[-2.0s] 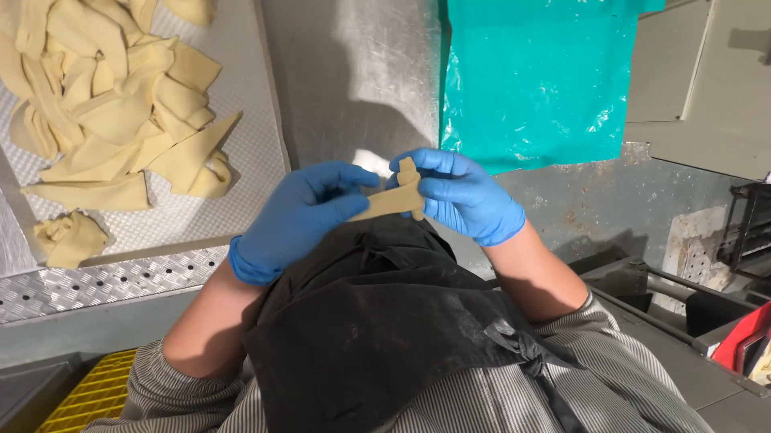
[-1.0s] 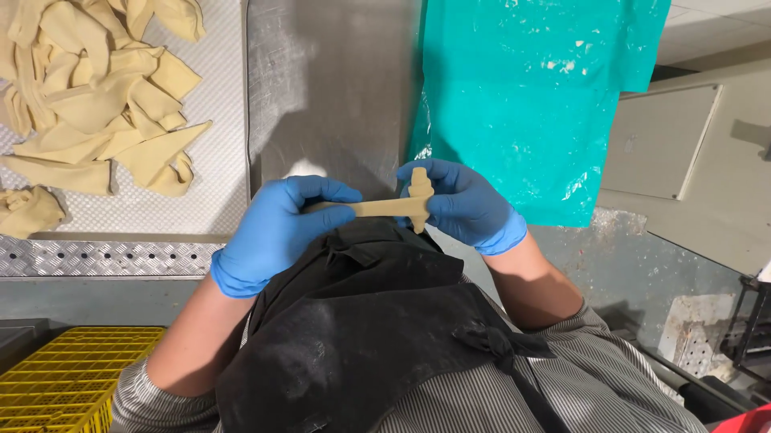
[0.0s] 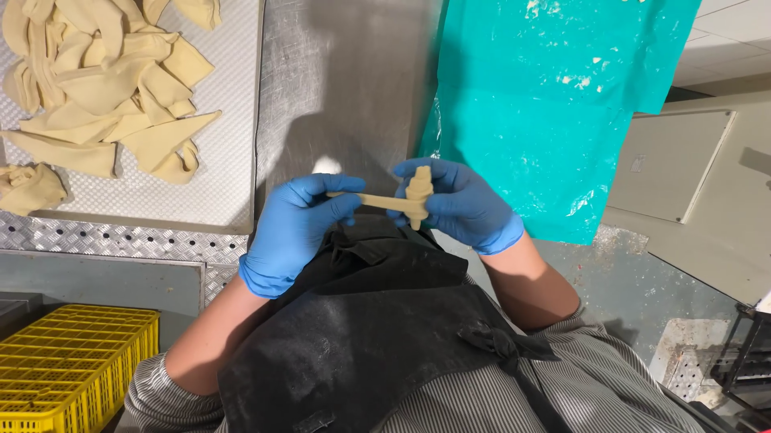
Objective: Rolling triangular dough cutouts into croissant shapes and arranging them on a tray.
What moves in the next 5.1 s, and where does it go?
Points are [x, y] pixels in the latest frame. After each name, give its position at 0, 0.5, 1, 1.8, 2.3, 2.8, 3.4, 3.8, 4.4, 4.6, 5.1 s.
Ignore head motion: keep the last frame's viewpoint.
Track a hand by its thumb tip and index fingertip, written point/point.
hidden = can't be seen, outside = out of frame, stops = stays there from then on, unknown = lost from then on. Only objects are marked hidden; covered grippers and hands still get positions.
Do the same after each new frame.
rolled dough croissant: [416, 198] [408, 186] [407, 190] outside outside outside outside outside outside outside hidden
croissant dough triangle: hidden hidden hidden hidden hidden hidden hidden [136, 162] [231, 144] [254, 148] [279, 153]
croissant dough triangle: [164, 138] [164, 138] [164, 138] [164, 138] [164, 138] [164, 138] [164, 138] [152, 152] [212, 144] [241, 145] [277, 154]
left hand: [354, 205]/[364, 188] [367, 201]/[377, 187] [371, 198]/[372, 180] [310, 194]/[308, 174] [299, 190]/[299, 172] [287, 190]/[290, 171] [173, 167]/[124, 147] [127, 156]/[114, 159] [233, 170]/[215, 124] [250, 168]/[237, 121] [266, 164]/[259, 130]
right hand: [427, 205]/[399, 176] [415, 187]/[392, 165] [413, 196]/[387, 173] outside outside outside outside [425, 107]/[436, 81] [246, 177]/[238, 138] [273, 165]/[261, 140] [300, 163]/[298, 139]

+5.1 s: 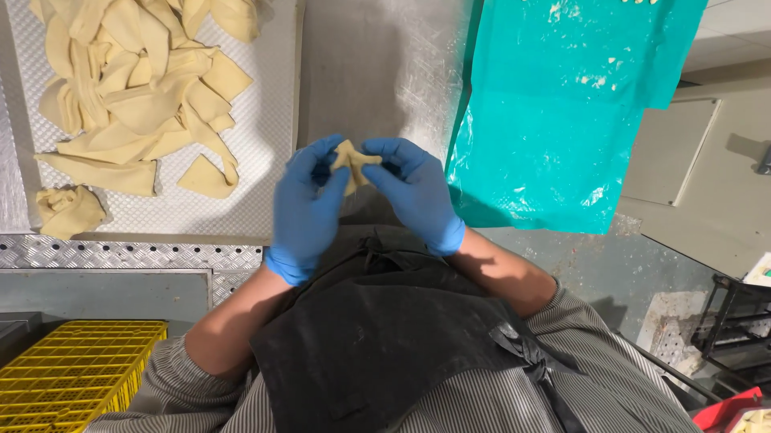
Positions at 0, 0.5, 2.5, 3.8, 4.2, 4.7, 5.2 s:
croissant dough triangle: [352, 161] [372, 147] [381, 140] [382, 137] [379, 126] [391, 177] [433, 207]
croissant dough triangle: [345, 161] [208, 140] stops
left hand: [341, 172]/[332, 138] [287, 166]/[298, 164] [380, 223]/[389, 191] [369, 199]/[376, 165] [334, 193]/[318, 153] [372, 191]/[372, 171] [385, 217]/[390, 213]

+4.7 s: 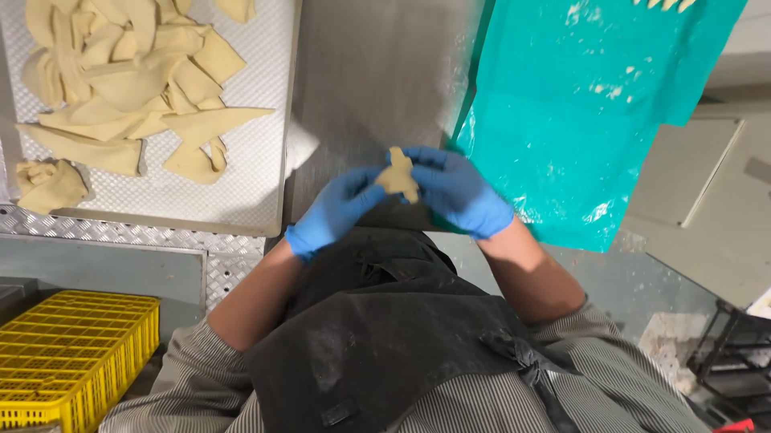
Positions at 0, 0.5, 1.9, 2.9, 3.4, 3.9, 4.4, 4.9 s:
croissant dough triangle: [398, 176] [424, 211] [454, 212] [412, 203] [572, 6] outside outside outside
left hand: [377, 189]/[378, 169] [389, 219]/[395, 214] [414, 212]/[422, 197] [418, 201]/[424, 191] [367, 201]/[367, 183] [361, 193]/[362, 178] [226, 160]/[205, 157] [191, 170]/[192, 167]
right hand: [411, 172]/[394, 156] [453, 217]/[424, 185] [483, 229]/[457, 192] [469, 212]/[446, 176] outside outside [602, 33]/[630, 16] [536, 134]/[545, 113]

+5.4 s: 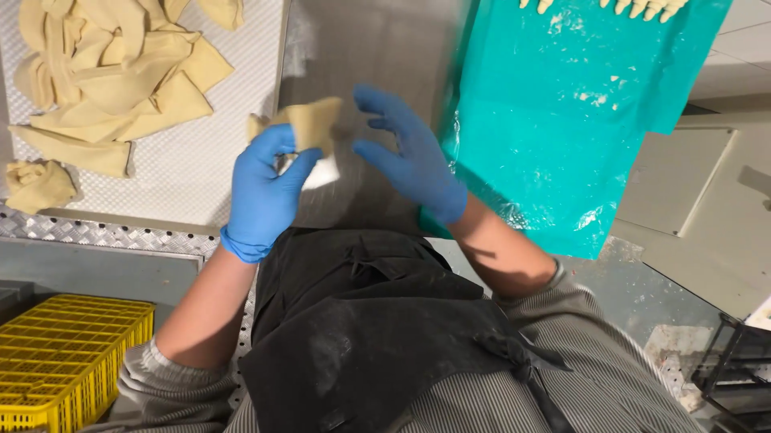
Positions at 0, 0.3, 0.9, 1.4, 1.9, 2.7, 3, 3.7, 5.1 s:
croissant dough triangle: [311, 125] [359, 113] [375, 150] [384, 178] [387, 145] [384, 143] [383, 150] [386, 134] [405, 179]
croissant dough triangle: [259, 129] [280, 136] stops
left hand: [311, 151]/[306, 138] [343, 168]/[345, 153] [373, 159]/[382, 149] [359, 192]/[355, 164] [381, 239]/[395, 198] [378, 227]/[390, 193] [363, 198]/[368, 191] [370, 201]/[379, 170] [367, 191]/[373, 187]
right hand: [361, 142]/[359, 101] [380, 125]/[375, 111] [402, 169]/[395, 156] [390, 161]/[383, 155] [390, 119]/[386, 114] [407, 124]/[406, 119] [394, 200]/[388, 186] [378, 202]/[389, 169] [418, 175]/[401, 152]

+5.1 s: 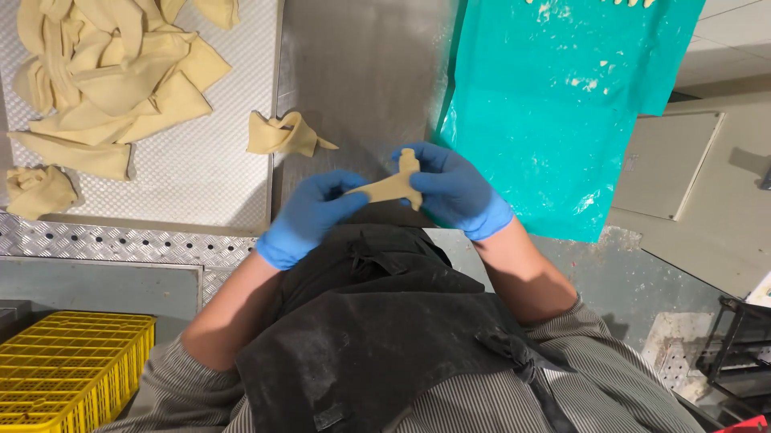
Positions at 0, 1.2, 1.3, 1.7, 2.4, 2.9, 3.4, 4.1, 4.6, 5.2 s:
croissant dough triangle: [401, 183] [438, 191] [432, 193] [440, 199] [436, 191] [449, 180] [629, 5] outside outside outside
thin-tipped dough triangle: [267, 138] [267, 138] [267, 138] [267, 138] [267, 138] [267, 138] [267, 138] [267, 138] [283, 134] [268, 134]
left hand: [364, 196]/[370, 191] [363, 205]/[370, 188] [369, 202]/[375, 186] [375, 200]/[380, 187] [382, 196]/[386, 187] [393, 194]/[399, 182] [366, 183]/[362, 155] [312, 151]/[277, 115] [300, 149]/[280, 126] [265, 150]/[251, 116]
right hand: [414, 178]/[396, 155] [438, 201]/[416, 168] [433, 200]/[410, 173] [435, 207]/[409, 177] [432, 197]/[409, 168] [437, 195]/[416, 163] [619, 21]/[605, 7] outside [465, 92]/[466, 78] [293, 120]/[297, 121]

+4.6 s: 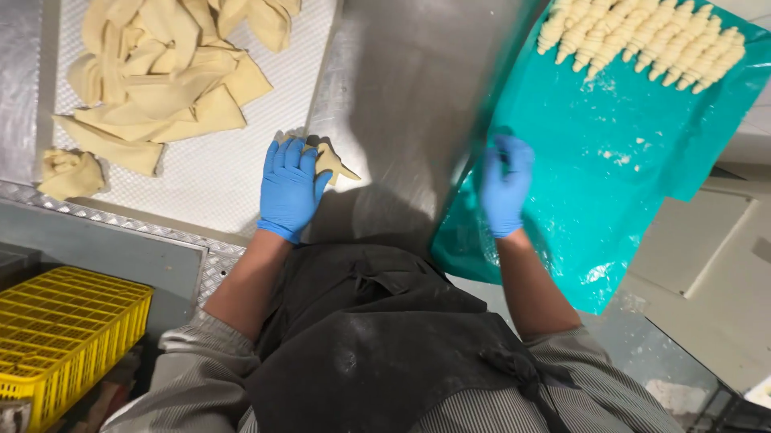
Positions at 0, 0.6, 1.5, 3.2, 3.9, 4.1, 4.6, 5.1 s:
croissant dough triangle: [323, 160] [315, 152] [389, 173] [381, 161] [381, 171] [380, 170] [384, 159] [387, 148]
thin-tipped dough triangle: [313, 156] [301, 154] [218, 144] stops
left hand: [326, 174]/[312, 150] [293, 169]/[288, 137] [376, 195]/[381, 184] [384, 256]/[391, 210] [361, 210]/[364, 206] [358, 226]/[372, 205] [361, 222]/[373, 195] [329, 211]/[322, 170]
right hand: [488, 153]/[492, 142] [326, 146]/[328, 146] [392, 169]/[387, 162] [416, 83]/[418, 90] [389, 221]/[381, 207] [377, 233]/[378, 208] [373, 223]/[382, 191] [365, 208]/[372, 174]

